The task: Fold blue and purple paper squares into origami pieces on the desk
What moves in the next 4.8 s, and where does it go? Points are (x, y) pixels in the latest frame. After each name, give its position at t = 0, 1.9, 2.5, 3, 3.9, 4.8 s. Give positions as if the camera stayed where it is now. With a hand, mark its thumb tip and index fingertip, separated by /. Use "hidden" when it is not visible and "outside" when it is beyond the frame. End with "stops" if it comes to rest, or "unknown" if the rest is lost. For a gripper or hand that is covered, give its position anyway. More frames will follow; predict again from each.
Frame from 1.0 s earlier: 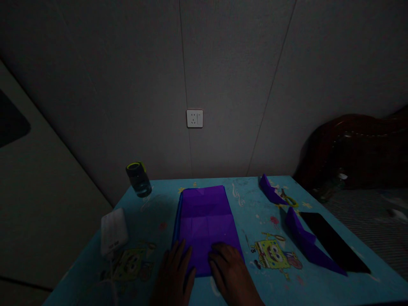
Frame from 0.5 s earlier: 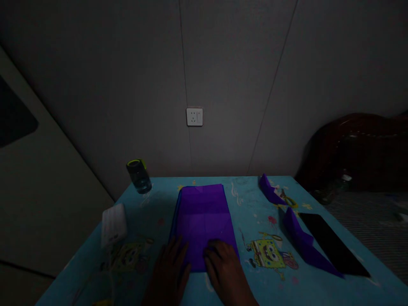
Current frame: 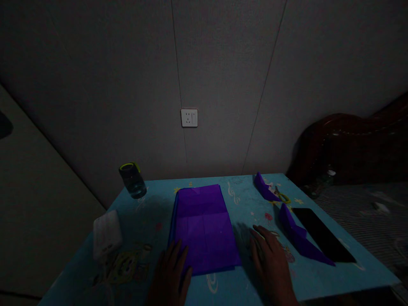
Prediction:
purple origami paper boat: (301, 237) (204, 262) (214, 256) (207, 265) (215, 263) (213, 256)
right hand: (253, 242)/(250, 229) (218, 269)/(213, 251) (212, 257)/(213, 242) (222, 246)/(218, 252) (227, 244)/(220, 232) (228, 243)/(224, 230)

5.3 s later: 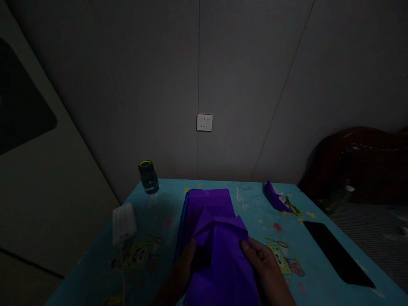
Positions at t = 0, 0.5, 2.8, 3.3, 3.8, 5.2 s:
purple origami paper boat: (221, 259) (228, 257) (214, 230) (211, 226) (212, 229) (213, 230)
stack of purple and blue paper sheets: (205, 208) (205, 208) (205, 208) (205, 208) (205, 208) (215, 235)
left hand: (192, 239)/(202, 237) (198, 242)/(199, 238) (191, 257)/(189, 244) (203, 254)/(210, 237) (210, 249)/(211, 233) (191, 224)/(189, 214)
right hand: (241, 241)/(230, 240) (252, 234)/(241, 234) unknown

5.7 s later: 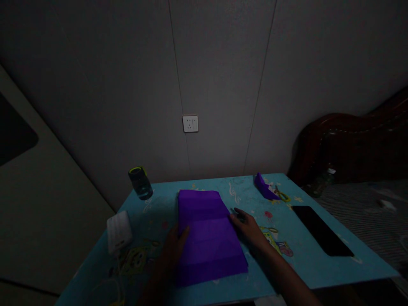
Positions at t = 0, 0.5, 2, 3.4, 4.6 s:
purple origami paper boat: (208, 236) (214, 232) (180, 205) stops
purple origami paper boat: (265, 189) (265, 189) (213, 230) (215, 242) (213, 247)
stack of purple and blue paper sheets: (208, 239) (213, 235) (178, 208) stops
right hand: (230, 214)/(231, 209) (229, 215)/(226, 215) (218, 230)/(218, 219) (218, 238)/(212, 237) (220, 241)/(219, 229)

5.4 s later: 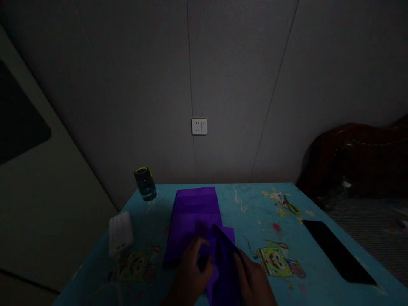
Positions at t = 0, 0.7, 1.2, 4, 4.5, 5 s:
purple origami paper boat: (222, 262) (232, 256) (219, 239) (230, 272) (228, 272) (209, 247)
left hand: (206, 255)/(209, 247) (190, 244)/(187, 237) (172, 234)/(174, 228) unknown
right hand: (233, 257)/(225, 248) (258, 240)/(252, 247) (268, 246)/(258, 247) (210, 212)/(210, 212) (213, 212)/(209, 207) (215, 194)/(209, 185)

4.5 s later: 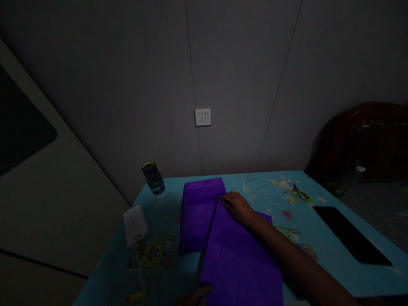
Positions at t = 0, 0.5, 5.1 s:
purple origami paper boat: (241, 258) (222, 235) (183, 211)
right hand: (223, 202)/(218, 197) (224, 184)/(218, 176) (223, 237)/(217, 219)

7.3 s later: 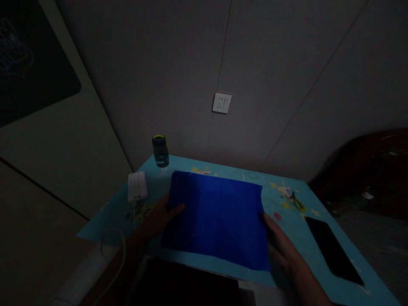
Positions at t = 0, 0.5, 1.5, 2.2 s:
stack of purple and blue paper sheets: (217, 218) (217, 216) (224, 233) (234, 233)
left hand: (184, 205)/(183, 191) (187, 199)/(185, 190) (189, 214)/(191, 200) (201, 213)/(202, 204)
right hand: (261, 213)/(247, 211) (252, 223)/(257, 220) (262, 227)/(252, 221) (266, 222)/(257, 215)

